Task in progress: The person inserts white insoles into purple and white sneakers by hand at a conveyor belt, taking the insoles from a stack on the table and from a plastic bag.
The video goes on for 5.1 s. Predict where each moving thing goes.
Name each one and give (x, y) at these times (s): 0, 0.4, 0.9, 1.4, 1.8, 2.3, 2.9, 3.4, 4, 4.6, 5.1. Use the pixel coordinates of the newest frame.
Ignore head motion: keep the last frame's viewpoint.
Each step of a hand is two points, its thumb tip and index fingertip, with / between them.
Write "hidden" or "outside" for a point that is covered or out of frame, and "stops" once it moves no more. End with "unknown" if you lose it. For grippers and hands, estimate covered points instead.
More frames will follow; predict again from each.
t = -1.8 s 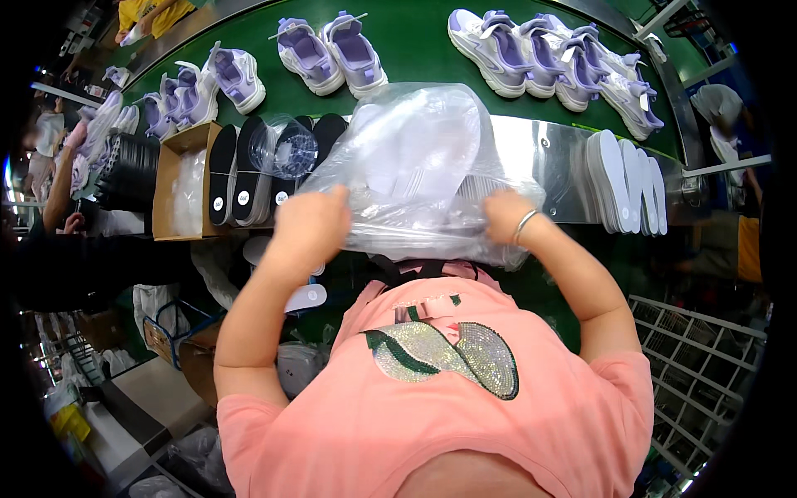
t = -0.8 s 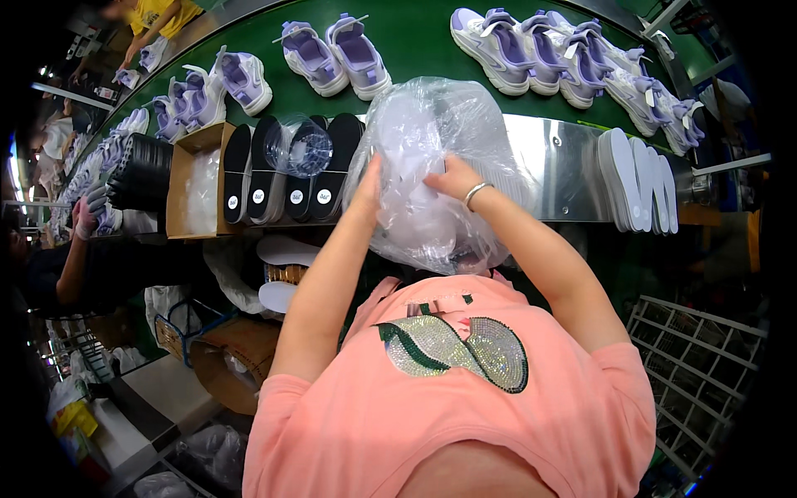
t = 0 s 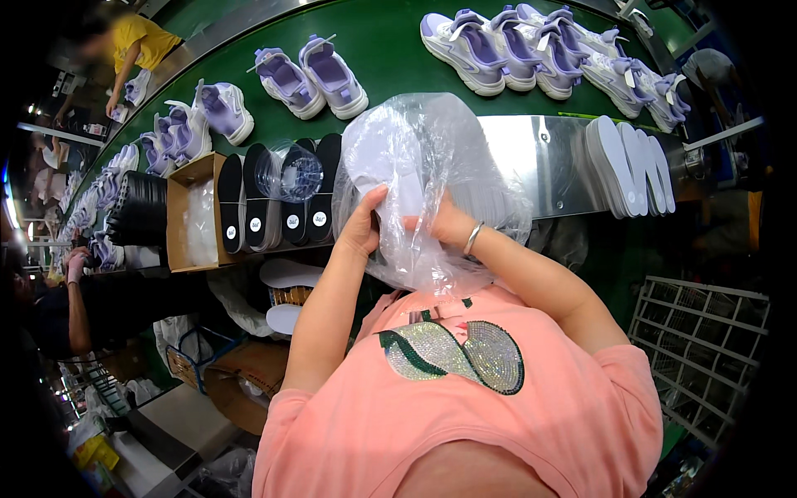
clear plastic bag: (430, 189) (430, 189) (439, 187) (452, 179) (466, 181) (418, 157) (459, 174) (464, 175) (482, 184) (505, 182) (508, 182)
stack of white insoles: (392, 187) (389, 187) (399, 178) (424, 161) (437, 165) (562, 208) (585, 174) (592, 176) stops
stack of white insoles: (479, 187) (479, 187) (479, 187) (479, 187) (479, 187) (479, 187) (479, 187) (492, 172) (501, 177) (522, 159) (513, 153)
left hand: (381, 187)/(400, 181) (360, 179)/(386, 173) (367, 169)/(402, 158) (404, 153)/(424, 149) (420, 154)/(442, 150) (340, 78)/(362, 89) (442, 162)/(416, 152) (451, 154)/(434, 156) (480, 157)/(465, 159) (488, 174)/(488, 166) (497, 173)/(454, 116)
right hand: (401, 226)/(407, 183) (439, 187)/(446, 164) (411, 201)/(412, 168) (453, 202)/(437, 152) (464, 180)/(445, 173) (623, 206)/(603, 197) (602, 180)/(600, 181) (515, 176)/(528, 159) (514, 175)/(504, 170) (523, 160)/(507, 156) (550, 170)/(540, 156)

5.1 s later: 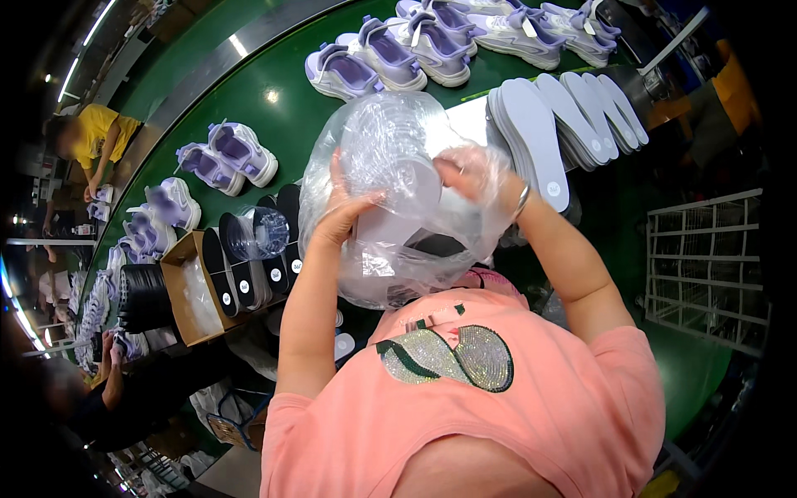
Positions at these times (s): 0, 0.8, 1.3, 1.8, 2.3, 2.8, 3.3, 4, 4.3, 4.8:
clear plastic bag: (405, 202) (417, 226) (432, 233) (431, 241) (429, 233) (415, 233) (390, 266) (385, 256) (408, 296) (421, 321)
stack of white insoles: (392, 174) (397, 143) (360, 118) (492, 148) (498, 153) stops
white insole: hidden hidden hidden hidden (407, 216) (403, 208) (259, 174) (533, 120) (556, 130) (556, 130)
left hand: (385, 200)/(342, 153) (372, 192)/(350, 111) (315, 85)/(344, 72) (481, 117)/(447, 134) (406, 245)/(391, 246) (402, 249)/(382, 230) (287, 196)/(267, 170) (575, 155)/(553, 113) (477, 300)/(446, 275) (423, 324)/(405, 320)
right hand: (444, 173)/(434, 161) (477, 204)/(479, 190) (504, 295)/(498, 292) (488, 295)/(476, 285) (503, 269)/(496, 263) (478, 254)/(471, 254) (472, 266)/(470, 267) (474, 265)/(456, 252) (504, 267)/(496, 267) (436, 295)/(432, 291)

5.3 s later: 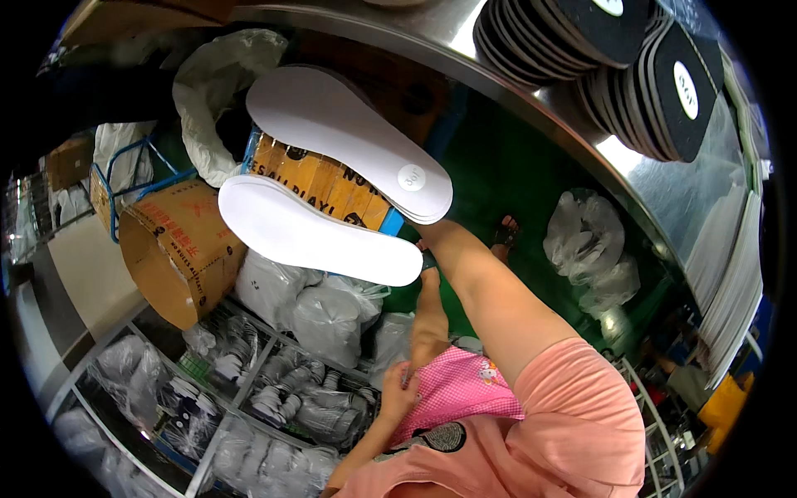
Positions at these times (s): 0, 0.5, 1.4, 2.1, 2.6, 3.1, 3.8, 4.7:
white insole: (705, 280) (705, 280) (705, 280) (705, 280) (705, 280) (705, 280) (705, 280) (725, 327)
left hand: (418, 376)/(407, 364) (419, 359)/(410, 346) unknown
right hand: (395, 211)/(395, 190) (480, 324)/(480, 321) (737, 294)/(743, 301) unknown

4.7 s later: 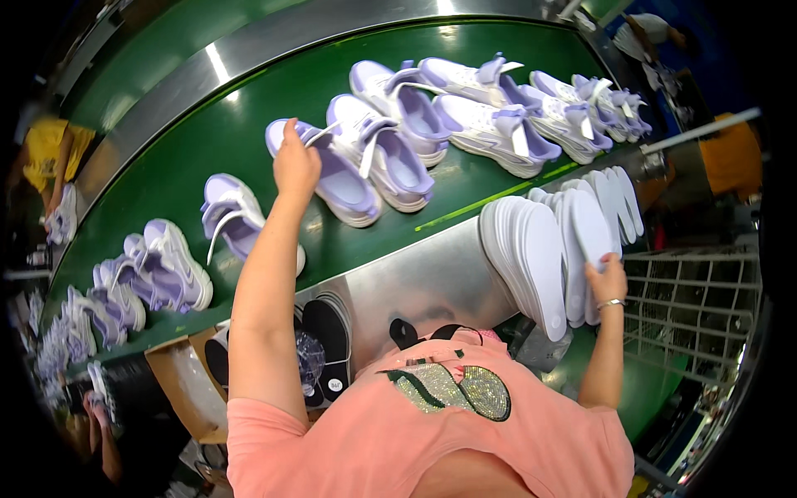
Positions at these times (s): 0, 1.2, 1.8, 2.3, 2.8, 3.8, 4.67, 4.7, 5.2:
white insole: (593, 237) (378, 218) (366, 209) (347, 202) (351, 206) (295, 205) stops
white insole: hidden hidden hidden hidden hidden (562, 246) (447, 192) (446, 193) (417, 180)
purple and white sneaker: (324, 172) (329, 200) (330, 203) (332, 203) (332, 206) (285, 199) stops
purple and white sneaker: (381, 152) (381, 152) (381, 152) (381, 152) (381, 152) (381, 155) (388, 179) stops
left hand: (308, 146)/(291, 121) (309, 170)/(301, 173) (307, 172)/(299, 176) (312, 172)/(304, 174) (309, 174)/(300, 178) (368, 109)/(361, 115) (361, 141)/(357, 152) stops
right hand: (593, 267)/(606, 263) (374, 220)/(374, 215) (393, 234)/(393, 218) (364, 224)/(362, 217) (381, 237)/(377, 230) (563, 272)/(579, 258) (425, 199)/(419, 185) (430, 202)/(424, 186) (448, 197)/(444, 192)

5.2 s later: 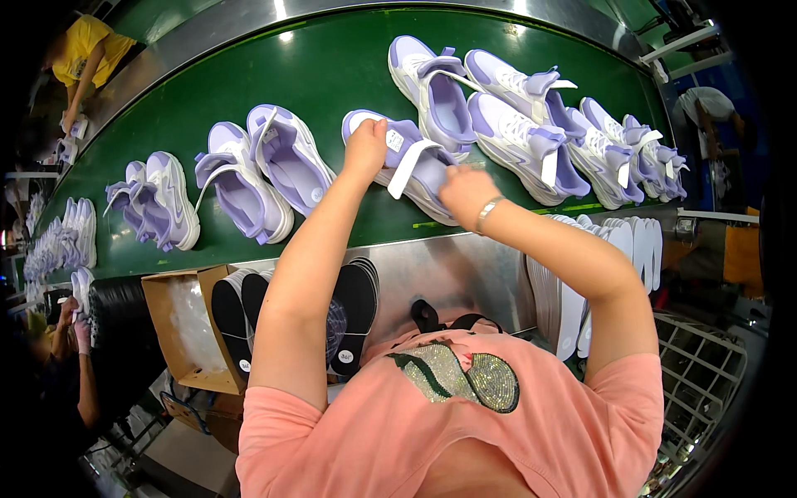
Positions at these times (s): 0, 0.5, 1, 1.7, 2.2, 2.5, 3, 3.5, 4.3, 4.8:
white insole: (433, 174) (425, 169) (448, 191) (393, 164) stops
white insole: hidden hidden hidden hidden hidden hidden (626, 267) (606, 219) (488, 162) (468, 158)
purple and white sneaker: (401, 166) (404, 166) (415, 165) (382, 157) (369, 145) stops
purple and white sneaker: (432, 96) (432, 96) (432, 96) (432, 96) (432, 96) (432, 96) (437, 103) (462, 151) (457, 151) (455, 154)
clear plastic water bottle: (334, 326) (334, 326) (334, 326) (334, 326) (343, 302) (478, 270) (519, 275) stops
left hand: (384, 121)/(381, 131) (382, 125)/(381, 133) (382, 120)/(393, 130) (357, 96)/(351, 95) (368, 358)/(372, 341) (482, 324)/(495, 309) (444, 104)/(426, 53) (470, 114)/(447, 116) (456, 120)/(442, 124) (454, 123)/(441, 124)
right hand: (459, 202)/(456, 196) (442, 195)/(441, 191) (428, 156)/(430, 153) (448, 124)/(449, 122) (508, 274)/(503, 268) (517, 303)/(514, 292) (604, 288)/(621, 284) (608, 224)/(598, 223) (505, 193)/(505, 190) (484, 185)/(481, 182)

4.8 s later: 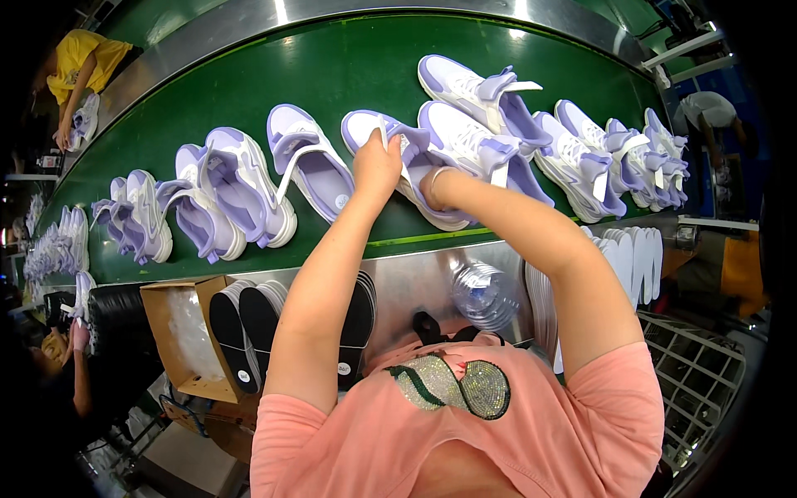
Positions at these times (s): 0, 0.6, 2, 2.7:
white insole: (421, 172) (429, 179) (371, 152) (371, 152)
white insole: hidden hidden (546, 192) (514, 166)
purple and white sneaker: (405, 168) (407, 164) (378, 138) (378, 138)
left hand: (397, 137)/(387, 138) (401, 132)/(390, 130) (476, 130)/(467, 124) (476, 137)/(463, 125)
right hand: (436, 201)/(435, 196) (450, 225)/(442, 204) (527, 201)/(523, 197) (503, 188)/(500, 187)

